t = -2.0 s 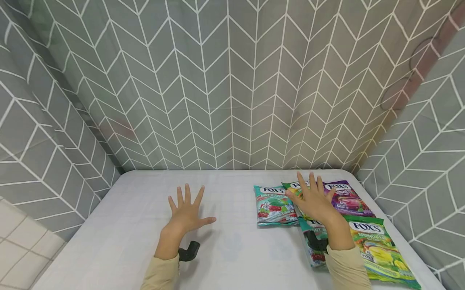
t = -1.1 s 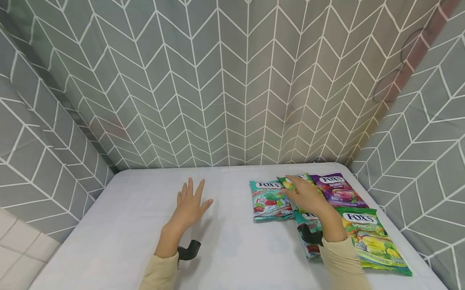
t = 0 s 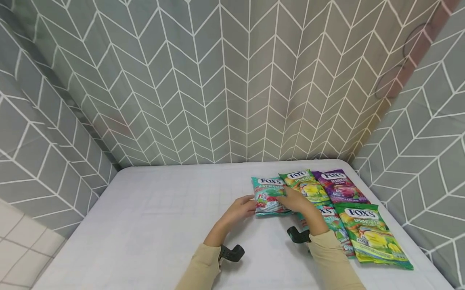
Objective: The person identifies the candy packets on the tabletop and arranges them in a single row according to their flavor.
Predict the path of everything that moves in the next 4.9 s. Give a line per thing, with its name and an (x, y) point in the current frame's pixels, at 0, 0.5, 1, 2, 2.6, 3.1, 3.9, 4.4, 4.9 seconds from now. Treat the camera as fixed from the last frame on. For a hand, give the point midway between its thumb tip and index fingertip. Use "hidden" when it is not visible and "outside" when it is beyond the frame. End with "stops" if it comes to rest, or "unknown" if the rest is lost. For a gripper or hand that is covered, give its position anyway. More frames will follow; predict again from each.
teal Fox's Mint Blossom candy packet: (271, 196) (266, 199) (259, 198) (255, 177) (255, 175) (255, 177) (220, 185) (174, 193) (164, 197)
left hand: (255, 201) (249, 203) (243, 194) (237, 178) (236, 176) (235, 175) (200, 184) (153, 193) (142, 199)
right hand: (281, 194) (281, 194) (276, 193) (269, 177) (270, 176) (269, 176) (232, 186) (186, 197) (175, 202)

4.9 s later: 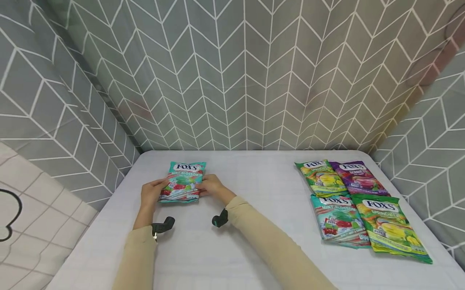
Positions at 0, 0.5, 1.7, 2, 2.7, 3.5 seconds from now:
left hand: (162, 182) (161, 184) (162, 185) (162, 178) (245, 175) (303, 208)
right hand: (193, 186) (194, 186) (196, 189) (204, 184) (255, 177) (348, 204)

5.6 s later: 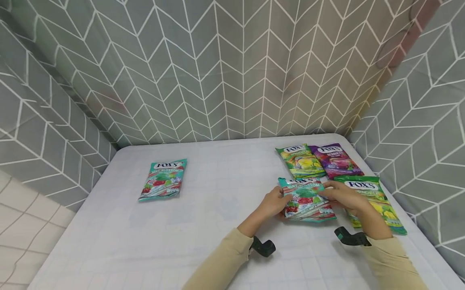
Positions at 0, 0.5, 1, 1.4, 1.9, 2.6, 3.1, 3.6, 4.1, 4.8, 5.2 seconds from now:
teal Fox's Mint Blossom candy packet: (307, 200) (281, 188) (259, 174) (254, 172) (253, 168) (253, 167) (253, 167) (252, 170) (242, 170) (212, 171) (201, 173)
left hand: (290, 198) (267, 187) (244, 175) (238, 171) (237, 169) (237, 170) (237, 169) (234, 172) (223, 173) (194, 172) (182, 175)
right hand: (322, 190) (297, 180) (277, 168) (268, 167) (266, 165) (267, 165) (266, 166) (266, 166) (256, 171) (224, 175) (213, 177)

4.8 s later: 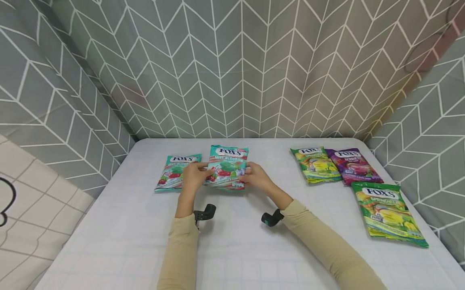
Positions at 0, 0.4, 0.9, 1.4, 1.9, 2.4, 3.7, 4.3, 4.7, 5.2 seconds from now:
teal Fox's Mint Blossom candy packet: (227, 168) (215, 169) (213, 172) stops
left hand: (209, 167) (197, 170) (194, 174) (194, 175) (195, 173) (194, 174) (194, 174) (204, 164) (239, 160) (286, 166)
right hand: (238, 173) (227, 174) (223, 174) (225, 176) (226, 177) (226, 177) (227, 175) (229, 176) (264, 170) (329, 162)

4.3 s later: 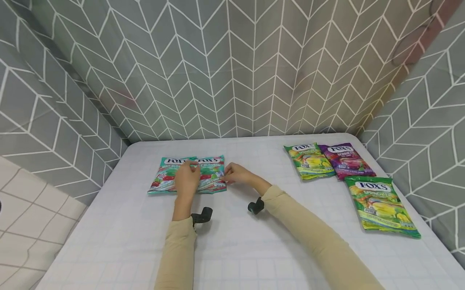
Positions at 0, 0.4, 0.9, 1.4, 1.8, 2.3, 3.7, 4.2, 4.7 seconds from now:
green Fox's Spring Tea candy packet: (310, 160) (310, 160) (310, 160) (308, 161) (309, 161) (308, 163) (268, 149) (265, 149) (263, 148)
left hand: (197, 165) (232, 160) (280, 164) (297, 171) (297, 169) (294, 170) (250, 151) (247, 152) (245, 153)
right hand: (222, 177) (257, 169) (322, 158) (329, 159) (327, 159) (326, 159) (285, 147) (281, 148) (279, 148)

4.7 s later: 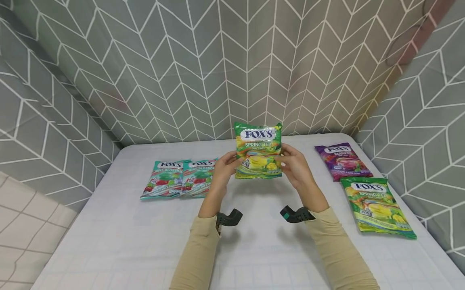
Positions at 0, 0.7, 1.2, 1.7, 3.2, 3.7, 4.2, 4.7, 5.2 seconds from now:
green Fox's Spring Tea candy packet: (258, 151) (258, 151) (258, 151) (258, 151) (251, 153) (239, 163) (235, 171) stops
left hand: (240, 156) (240, 156) (240, 156) (240, 156) (231, 157) (221, 165) (218, 174) (218, 178) (218, 178)
right hand: (274, 150) (274, 150) (275, 150) (274, 150) (267, 152) (253, 161) (249, 168) (248, 172) (248, 174)

